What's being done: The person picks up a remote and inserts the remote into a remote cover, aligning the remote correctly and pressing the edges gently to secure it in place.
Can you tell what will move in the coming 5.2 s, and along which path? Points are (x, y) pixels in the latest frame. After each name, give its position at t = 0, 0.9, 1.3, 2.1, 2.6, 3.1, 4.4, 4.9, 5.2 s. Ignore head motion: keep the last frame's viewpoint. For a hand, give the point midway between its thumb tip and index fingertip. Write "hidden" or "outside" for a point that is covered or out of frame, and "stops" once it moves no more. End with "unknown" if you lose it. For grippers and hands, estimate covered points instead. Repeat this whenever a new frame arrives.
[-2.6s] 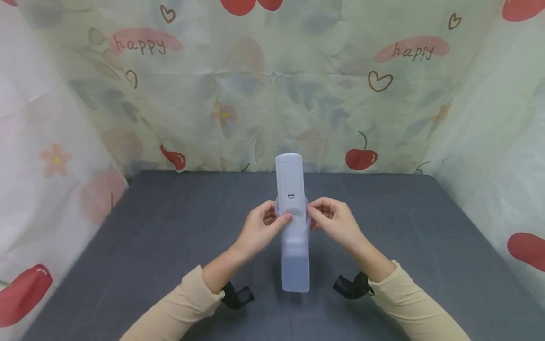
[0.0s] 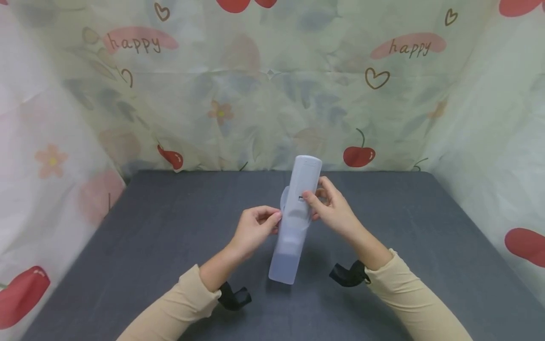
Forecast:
right hand: (303, 188) (300, 191) (303, 196) (305, 212) (305, 204) (303, 207) (309, 185) (305, 187) (305, 189)

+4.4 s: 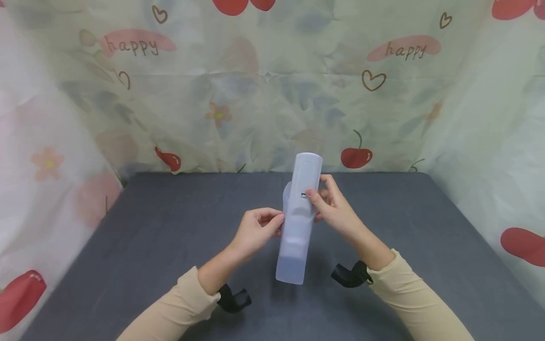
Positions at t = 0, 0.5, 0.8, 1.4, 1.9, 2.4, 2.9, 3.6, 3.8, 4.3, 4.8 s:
white remote control: (301, 204) (299, 206) (298, 209) (295, 208) (289, 203) (290, 199) (290, 203) (295, 214) (298, 213) (304, 204) (300, 207)
left hand: (286, 215) (284, 214) (284, 214) (291, 216) (285, 208) (288, 203) (289, 209) (293, 219) (292, 218) (287, 214) (285, 211)
right hand: (307, 186) (303, 188) (304, 190) (305, 192) (302, 217) (304, 210) (304, 209) (302, 197) (303, 194) (309, 186) (305, 188)

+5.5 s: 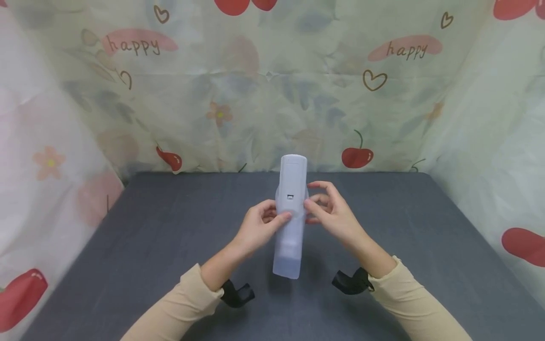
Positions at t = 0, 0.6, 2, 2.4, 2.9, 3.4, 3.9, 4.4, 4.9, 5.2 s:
white remote control: (290, 207) (290, 203) (298, 204) (298, 205) (295, 225) (289, 225) (294, 231) (292, 232) (288, 234) (287, 232)
translucent silicone remote cover: (289, 230) (290, 228) (297, 229) (296, 222) (292, 211) (287, 210) (294, 216) (292, 217) stops
right hand: (304, 195) (305, 212) (301, 197) (303, 198) (301, 216) (306, 209) (298, 206) (301, 203) (305, 211) (305, 213)

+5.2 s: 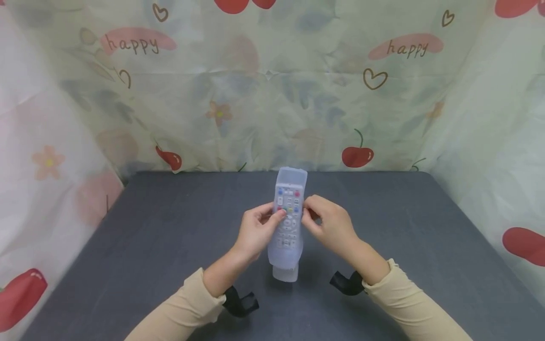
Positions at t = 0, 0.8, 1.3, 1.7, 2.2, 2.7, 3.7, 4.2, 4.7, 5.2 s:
right hand: (305, 212) (292, 210) (295, 209) (295, 209) (296, 208) (295, 206) (300, 203) (303, 209) (302, 208) (292, 209)

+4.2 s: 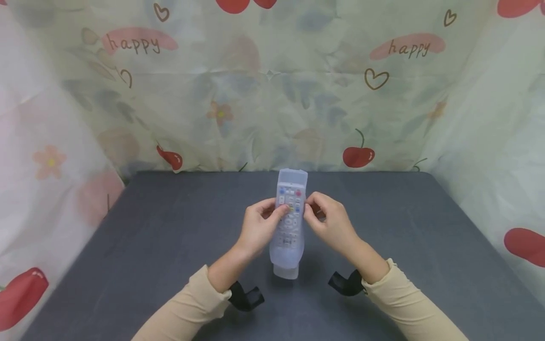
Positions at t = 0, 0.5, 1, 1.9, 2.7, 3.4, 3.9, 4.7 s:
right hand: (304, 208) (302, 208) (293, 209) (295, 207) (297, 205) (291, 211) (303, 203) (304, 209)

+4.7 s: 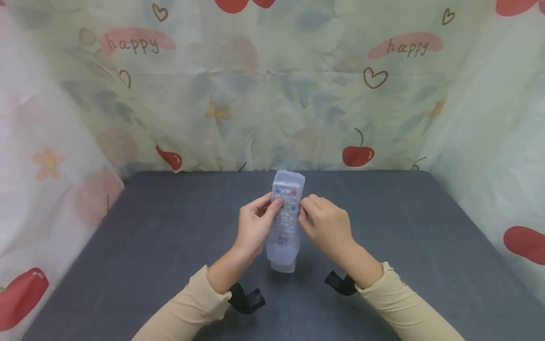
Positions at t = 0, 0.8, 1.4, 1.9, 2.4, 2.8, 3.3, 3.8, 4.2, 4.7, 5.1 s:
white remote control: (284, 228) (288, 224) (292, 224) (292, 222) (295, 222) (295, 226) (289, 228) (291, 231) stops
translucent silicone remote cover: (285, 218) (288, 213) (293, 213) (294, 212) (296, 212) (295, 215) (289, 217) (291, 220) stops
left hand: (281, 194) (284, 192) (282, 197) (282, 201) (284, 203) (287, 197) (285, 200) (289, 202) (290, 206) (287, 202) (287, 202)
right hand: (303, 208) (291, 206) (296, 205) (298, 201) (300, 200) (298, 203) (294, 205) (302, 203) (306, 207) (305, 212) (305, 214)

